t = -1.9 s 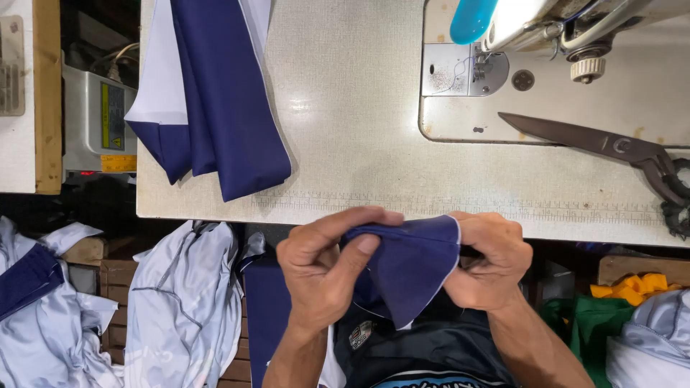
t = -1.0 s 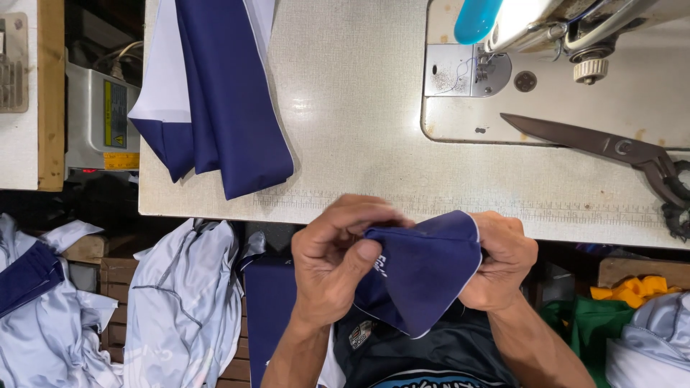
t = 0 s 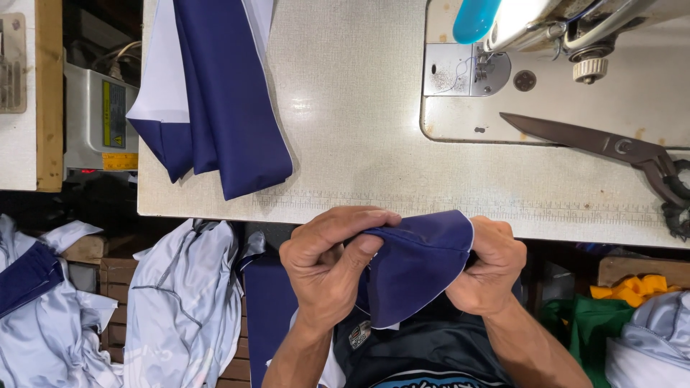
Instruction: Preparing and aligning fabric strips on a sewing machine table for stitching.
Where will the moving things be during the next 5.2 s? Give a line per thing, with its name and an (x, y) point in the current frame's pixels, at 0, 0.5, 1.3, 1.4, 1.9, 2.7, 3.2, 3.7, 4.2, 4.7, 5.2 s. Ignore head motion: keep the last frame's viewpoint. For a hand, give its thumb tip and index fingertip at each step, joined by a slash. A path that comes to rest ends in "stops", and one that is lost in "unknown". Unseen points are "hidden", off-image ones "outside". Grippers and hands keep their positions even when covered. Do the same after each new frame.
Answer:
navy fabric collar strip with white lining: (415, 266) (420, 267) (424, 265) (424, 266) (441, 275) (426, 266) (437, 272) (364, 257) (398, 263) (403, 268) (215, 148)
small black thread snips: hidden hidden hidden hidden hidden hidden hidden hidden (469, 225) (474, 234) (472, 166)
left hand: (381, 239)/(382, 221) (392, 236)/(383, 221) (397, 232)/(389, 215) (398, 235)/(392, 217) (411, 246)/(405, 233) (399, 228)/(397, 212) (412, 237)/(403, 222) (315, 217)/(305, 203) (341, 215)/(369, 212) (361, 226)/(368, 224) (56, 22)/(70, 21)
right hand: (434, 243)/(449, 266) (445, 248)/(466, 274) (446, 245)/(460, 264) (442, 244)/(455, 259) (431, 253)/(448, 259) (431, 244)/(434, 241) (437, 244)/(450, 227) (455, 217)/(436, 211) (425, 220)/(418, 223) (431, 227)/(425, 235) (442, 167)/(434, 155)

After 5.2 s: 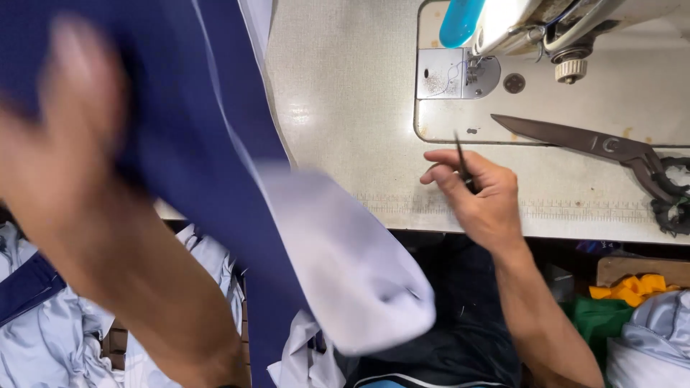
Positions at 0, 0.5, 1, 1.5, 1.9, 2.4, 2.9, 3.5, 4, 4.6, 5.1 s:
navy fabric collar strip with white lining: (216, 151) (303, 86) (314, 97) stops
navy fabric collar strip with white lining: (305, 356) (305, 356) (314, 354) (265, 336) (257, 302) (407, 310) (421, 275) (407, 247) (403, 253) (372, 225) (438, 202)
small black thread snips: (464, 167) (461, 175) (463, 183) (467, 178) (443, 215) (454, 249) (464, 199) (453, 179) (465, 183) (506, 192) (551, 202)
left hand: (69, 34)/(82, 33) outside (325, 307)/(308, 296) (251, 315)/(254, 309) (257, 314)/(259, 293) (406, 339)/(412, 231) (399, 287)/(414, 224) (409, 287)/(418, 176) (400, 304)/(403, 182) (359, 214)/(339, 236) (340, 254)/(328, 272)
right hand: (435, 168)/(428, 157) (431, 180)/(429, 164) (429, 180)/(429, 170) (433, 174)/(433, 170) (406, 224)/(406, 216) (418, 260)/(417, 250) (437, 212)/(447, 214) (421, 189)/(433, 190) (430, 201)/(429, 196) (385, 250)/(403, 226) (489, 167)/(515, 173)

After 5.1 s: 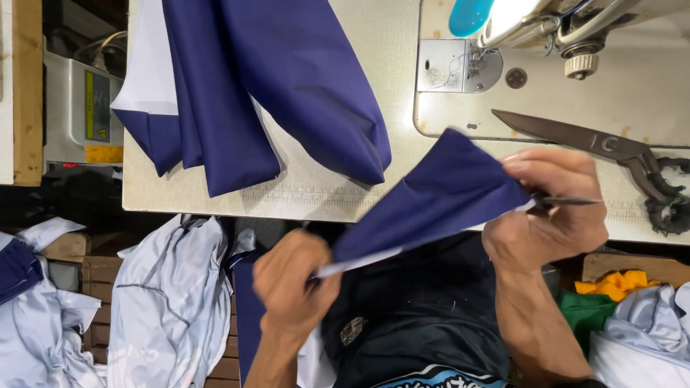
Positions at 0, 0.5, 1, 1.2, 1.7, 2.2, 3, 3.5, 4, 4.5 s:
navy fabric collar strip with white lining: (437, 199) (445, 250) (409, 250) (403, 237) (409, 245) (437, 258) (430, 254) (435, 252) (429, 253) (434, 256)
small black thread snips: (555, 202) (508, 182) (496, 213) (512, 189) hidden hidden hidden hidden hidden hidden
left hand: (336, 253)/(322, 271) (412, 291)/(367, 188) (390, 220)/(391, 206) (373, 203)/(374, 191) (376, 219)/(373, 200) (410, 230)/(413, 210) (388, 222)/(395, 198) (403, 224)/(398, 199) (392, 220)/(395, 200) (404, 227)/(399, 204)
right hand: (492, 165)/(519, 171) (473, 190)/(473, 191) (435, 211)/(443, 210) (470, 205)/(465, 176) (442, 231)/(442, 222) (438, 244)/(473, 270) (445, 230)/(480, 265) (436, 239)/(456, 253) (438, 235)/(477, 266) (435, 242)/(461, 265)

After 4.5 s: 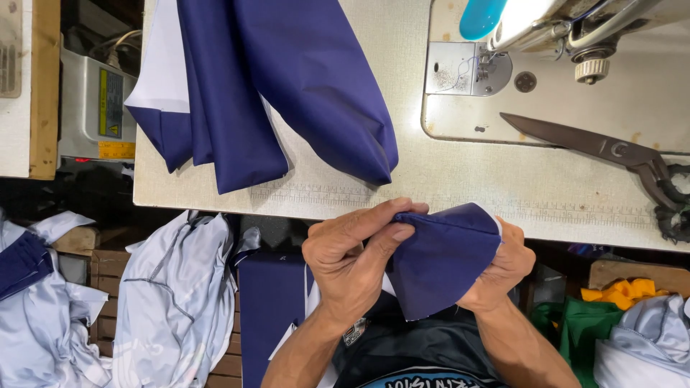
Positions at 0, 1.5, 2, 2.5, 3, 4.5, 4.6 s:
navy fabric collar strip with white lining: (440, 257) (434, 254) (441, 257) (383, 240) (412, 256) (336, 357) (363, 324)
small black thread snips: hidden hidden hidden hidden (481, 222) (407, 284) (450, 263)
left hand: (411, 227)/(406, 204) (402, 216)/(399, 195) (406, 225)/(406, 204) (343, 205)/(343, 192) (392, 211)/(394, 209) (383, 339)/(383, 324) (376, 314)/(386, 289)
right hand: (441, 243)/(467, 266) (442, 236)/(481, 271) (431, 239)/(453, 265) (493, 204)/(480, 202) (424, 221)/(432, 215) (387, 335)/(365, 286) (407, 287)/(406, 281)

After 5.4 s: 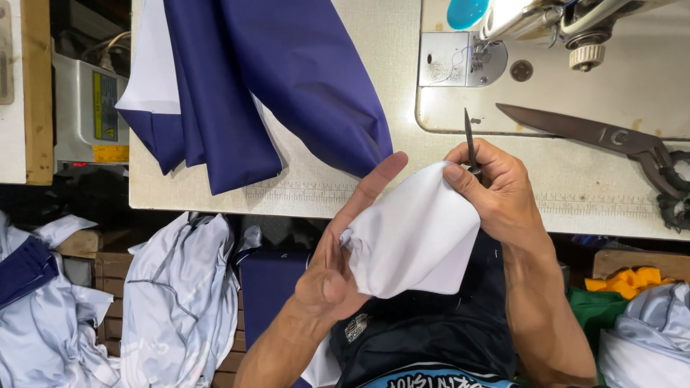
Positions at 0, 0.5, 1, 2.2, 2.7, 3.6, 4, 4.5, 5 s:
navy fabric collar strip with white lining: (415, 237) (411, 239) (317, 220) (441, 211) (471, 209) (396, 244) (369, 227) (409, 249) (430, 257)
small black thread snips: (471, 153) (472, 152) (446, 259) (540, 209) (632, 158) (491, 203) (464, 225) (480, 242) hidden
left hand: (332, 291)/(399, 158) (364, 299)/(392, 164) (239, 173)/(262, 199) (385, 243)/(366, 271) (366, 288)/(364, 299) (392, 211)/(385, 200) (336, 194)/(333, 182) (387, 218)/(379, 203) (407, 223)/(406, 210)
right hand: (445, 166)/(449, 175) (445, 166)/(449, 175) (396, 267)/(401, 267) (468, 176)/(516, 194) (558, 148)/(574, 158) (431, 210)/(435, 206) (453, 229)/(444, 220) (443, 231)/(460, 224) (444, 233)/(464, 260)

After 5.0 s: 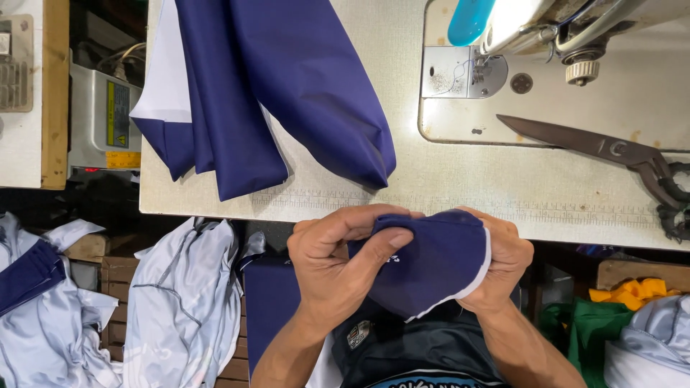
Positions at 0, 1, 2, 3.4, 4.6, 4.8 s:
navy fabric collar strip with white lining: (429, 262) (431, 267) (421, 262) (415, 259) (389, 264) (392, 267)
left hand: (407, 227)/(406, 215) (402, 234)/(398, 215) (395, 226)/(395, 210) (386, 220)/(387, 197) (377, 226)/(379, 218) (382, 227)/(382, 217)
right hand: (444, 239)/(464, 266) (438, 253)/(457, 268) (432, 247)/(447, 264) (419, 239)/(437, 261) (418, 228)/(423, 226) (415, 232)/(421, 230)

